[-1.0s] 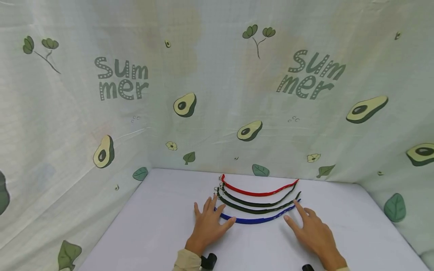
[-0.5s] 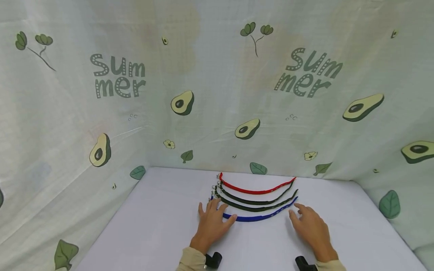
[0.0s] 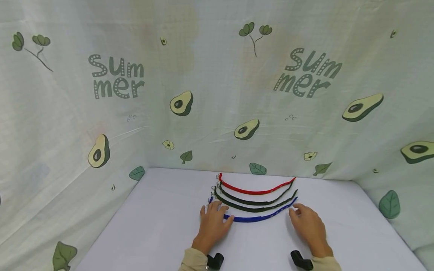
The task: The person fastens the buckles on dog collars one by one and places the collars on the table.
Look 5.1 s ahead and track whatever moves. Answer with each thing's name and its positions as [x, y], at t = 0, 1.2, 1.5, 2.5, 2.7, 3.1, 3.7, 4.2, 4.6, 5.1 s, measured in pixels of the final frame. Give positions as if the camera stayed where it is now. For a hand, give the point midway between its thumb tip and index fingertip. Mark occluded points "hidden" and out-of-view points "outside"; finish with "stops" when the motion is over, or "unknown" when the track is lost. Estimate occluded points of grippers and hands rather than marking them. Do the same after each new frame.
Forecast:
blue dog collar: [252, 219] [252, 219] [253, 219] [252, 221] [252, 223] [250, 225] [249, 228] [252, 237] [253, 243] [251, 247]
left hand: [232, 216] [228, 217] [227, 217] [220, 210] [219, 211] [216, 212] [211, 207] [217, 201] [222, 200] [229, 196]
right hand: [296, 211] [283, 213] [287, 212] [290, 212] [288, 212] [289, 215] [290, 209] [290, 202] [283, 204] [269, 202]

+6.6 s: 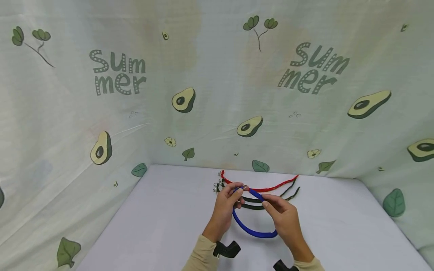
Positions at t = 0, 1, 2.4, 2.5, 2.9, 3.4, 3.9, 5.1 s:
left hand: [245, 189] [253, 195] [253, 193] [251, 191] [249, 189] [245, 186] [261, 202] [261, 199]
right hand: [266, 201] [263, 201] [260, 204] [260, 204] [259, 203] [260, 207] [260, 204] [283, 189]

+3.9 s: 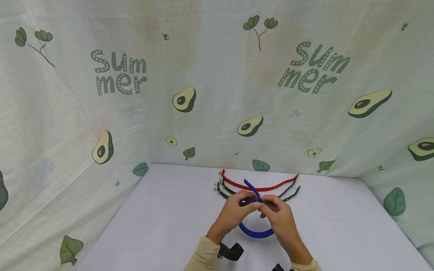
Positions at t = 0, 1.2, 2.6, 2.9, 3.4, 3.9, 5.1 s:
right hand: [260, 203] [283, 188] [270, 199] [268, 200] [265, 198] [262, 201] [268, 199]

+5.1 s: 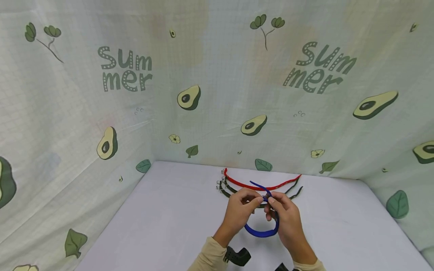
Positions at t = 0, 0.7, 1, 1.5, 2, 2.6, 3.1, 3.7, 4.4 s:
blue dog collar: [261, 234] [262, 235] [262, 235] [263, 237] [261, 237] [259, 238] [259, 239] [257, 237] [251, 236]
left hand: [265, 201] [269, 200] [268, 199] [267, 199] [266, 199] [261, 197] [259, 194] [256, 199] [255, 201]
right hand: [271, 198] [272, 197] [271, 196] [270, 196] [268, 199] [269, 201] [269, 203] [269, 203] [266, 206]

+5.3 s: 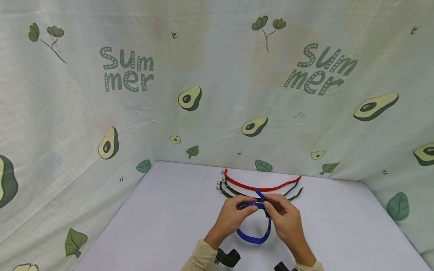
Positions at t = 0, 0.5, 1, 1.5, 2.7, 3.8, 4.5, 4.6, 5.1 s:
blue dog collar: [252, 239] [251, 236] [249, 236] [248, 234] [248, 245] [252, 250] [248, 252] [247, 252] [243, 248]
left hand: [260, 207] [258, 205] [257, 204] [257, 204] [251, 207] [253, 208] [247, 210] [246, 210] [240, 208]
right hand: [267, 202] [269, 199] [268, 204] [263, 206] [260, 208] [260, 209] [255, 210] stops

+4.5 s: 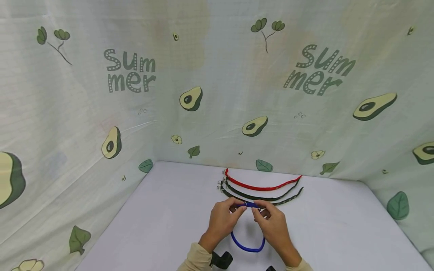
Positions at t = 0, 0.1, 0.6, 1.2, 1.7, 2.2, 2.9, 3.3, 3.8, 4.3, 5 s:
blue dog collar: [248, 249] [247, 250] [243, 245] [235, 240] [229, 234] [225, 229] [219, 220] [214, 218] stops
left hand: [247, 208] [246, 208] [240, 206] [230, 205] [221, 201] [216, 201] [208, 201] [203, 200] [201, 202] stops
right hand: [255, 208] [254, 209] [253, 209] [249, 215] [244, 221] [241, 215] [234, 209] [230, 207] [230, 212] stops

